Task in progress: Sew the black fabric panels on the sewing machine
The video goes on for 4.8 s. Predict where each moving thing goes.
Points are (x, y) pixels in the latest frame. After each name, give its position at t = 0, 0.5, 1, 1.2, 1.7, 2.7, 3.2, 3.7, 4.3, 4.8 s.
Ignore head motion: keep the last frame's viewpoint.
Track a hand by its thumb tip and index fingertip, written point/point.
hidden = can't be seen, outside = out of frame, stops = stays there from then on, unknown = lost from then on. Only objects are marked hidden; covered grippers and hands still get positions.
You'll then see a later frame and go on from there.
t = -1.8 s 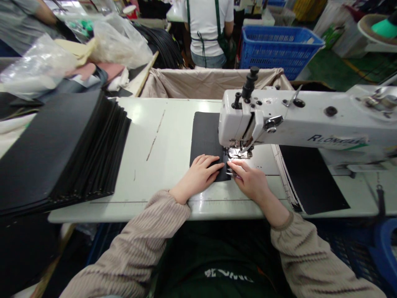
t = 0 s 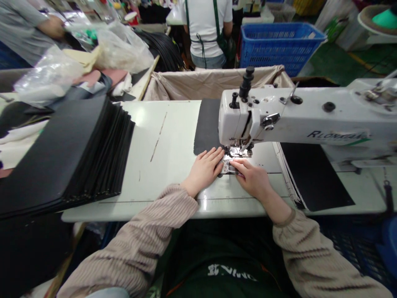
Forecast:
black fabric panel: (210, 127) (209, 126) (180, 179) (203, 188) (197, 192) (196, 200) (199, 207) (48, 124) (55, 152) (55, 152)
small thread snips: (236, 172) (238, 172) (246, 170) (257, 172) (274, 225) (272, 203) (276, 193) (299, 202) (321, 212) (312, 231)
left hand: (223, 164)/(226, 151) (223, 160)/(221, 144) (162, 215)/(169, 209) (175, 215)/(179, 214) (254, 219)/(254, 216) (140, 226)/(142, 215) (89, 226)/(111, 201) (13, 190)/(32, 169) (250, 159)/(259, 162) (268, 163)/(275, 166)
right hand: (238, 173)/(231, 162) (238, 173)/(232, 163) (243, 170)/(238, 163) (256, 175)/(250, 165) (270, 225)/(268, 224) (260, 208)/(255, 201) (264, 197)/(258, 186) unknown

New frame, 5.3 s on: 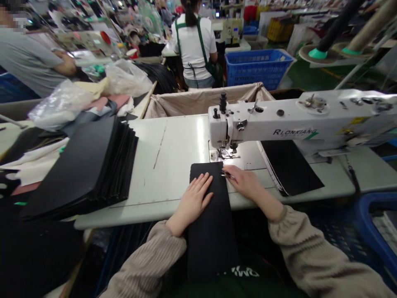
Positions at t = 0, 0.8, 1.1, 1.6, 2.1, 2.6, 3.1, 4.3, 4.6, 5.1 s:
black fabric panel: (211, 219) (211, 199) (212, 197) (211, 196) (210, 194) (208, 186) (207, 174) (202, 148) (201, 143) (200, 135)
left hand: (213, 194)/(216, 178) (220, 176)/(221, 161) (220, 175)/(221, 161) unknown
right hand: (227, 178)/(222, 171) (227, 170)/(222, 160) stops

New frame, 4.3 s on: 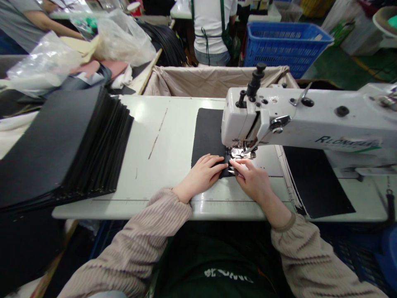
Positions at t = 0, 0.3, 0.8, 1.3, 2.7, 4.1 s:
black fabric panel: (211, 143) (210, 137) (210, 126) (211, 126) (202, 203) (218, 198)
small thread snips: (234, 172) (235, 174) (236, 173) (236, 172) (263, 195) (271, 227)
left hand: (220, 172)/(229, 166) (220, 171)/(228, 164) (222, 166)/(227, 155) (221, 165)/(227, 155) (183, 220)/(182, 213) (256, 233)/(251, 235)
right hand: (238, 173)/(231, 161) (238, 173)/(231, 161) (239, 174)/(232, 162) (238, 173)/(232, 162) (256, 195)/(252, 187) (270, 228)/(267, 229)

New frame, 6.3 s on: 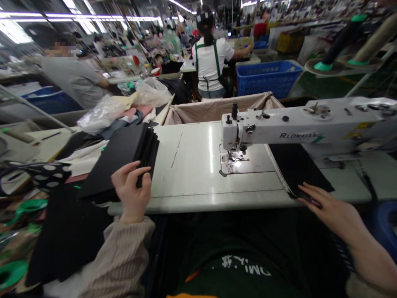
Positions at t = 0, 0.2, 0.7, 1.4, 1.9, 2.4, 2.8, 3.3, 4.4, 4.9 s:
black fabric panel: (299, 168) (300, 167) (299, 167) (212, 213) (217, 204) (222, 196) (223, 194) (222, 193) (219, 174) (218, 162)
small thread snips: (310, 199) (312, 198) (305, 200) (230, 171) (235, 171) stops
left hand: (154, 173)/(154, 170) (221, 164)/(228, 165) (245, 151)/(250, 155) (216, 193)/(219, 179) (226, 181)/(227, 169) unknown
right hand: (305, 200)/(301, 186) (309, 199)/(302, 188) (310, 203)/(298, 194) (233, 173)/(226, 163) (238, 171)/(232, 162) stops

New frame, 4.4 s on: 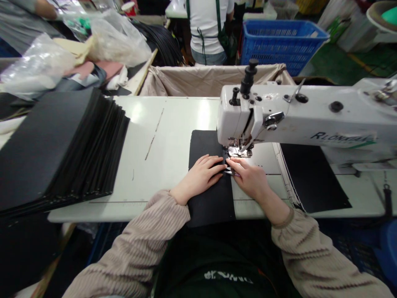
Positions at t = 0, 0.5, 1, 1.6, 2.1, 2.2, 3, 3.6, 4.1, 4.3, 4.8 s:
black fabric panel: (210, 176) (210, 159) (207, 144) (208, 132) (206, 127) (206, 128) (207, 126) (205, 125) (165, 173) (176, 198) (206, 197)
small thread snips: (231, 172) (232, 172) (232, 172) (233, 172) (234, 172) (234, 172) (233, 172) (234, 171) (238, 170) (258, 171) (284, 219)
left hand: (221, 175)/(227, 167) (220, 174)/(228, 167) (220, 173)/(227, 166) (220, 169)/(224, 158) (223, 168)/(223, 153) (223, 168)/(223, 153) (222, 165)/(223, 151) (220, 161)/(219, 146) (164, 204)/(166, 198) (154, 226)/(159, 217) (242, 221)/(243, 203)
right hand: (234, 172)/(227, 160) (235, 172)/(228, 160) (235, 171)/(228, 160) (235, 172)/(228, 160) (236, 173)/(228, 161) (235, 173)/(228, 161) (236, 173)/(228, 161) (236, 172)/(228, 161) (241, 173)/(234, 164) (258, 176)/(250, 165) (281, 220)/(274, 208)

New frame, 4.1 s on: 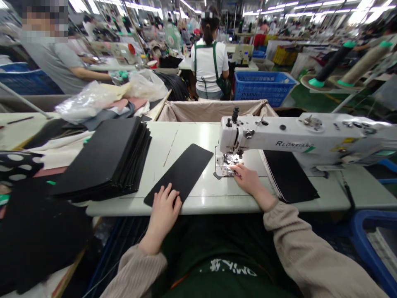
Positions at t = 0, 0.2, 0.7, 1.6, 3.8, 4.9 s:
black fabric panel: (181, 175) (187, 194) (210, 191) (212, 191) (104, 154) (104, 154)
black fabric panel: (290, 175) (290, 175) (290, 175) (290, 175) (290, 176) (232, 215)
small thread snips: (234, 172) (248, 171) (270, 206) (260, 209) (302, 204) (239, 221)
left hand: (179, 198)/(180, 195) (171, 214)/(174, 209) (239, 209)/(239, 195) (248, 212)/(247, 213) (133, 163)/(142, 161) (245, 202)/(250, 187)
right hand: (237, 174)/(231, 168) (248, 175)/(242, 167) (267, 206)/(262, 199) (260, 208)/(261, 213) (299, 205)/(293, 195) (233, 219)/(226, 217)

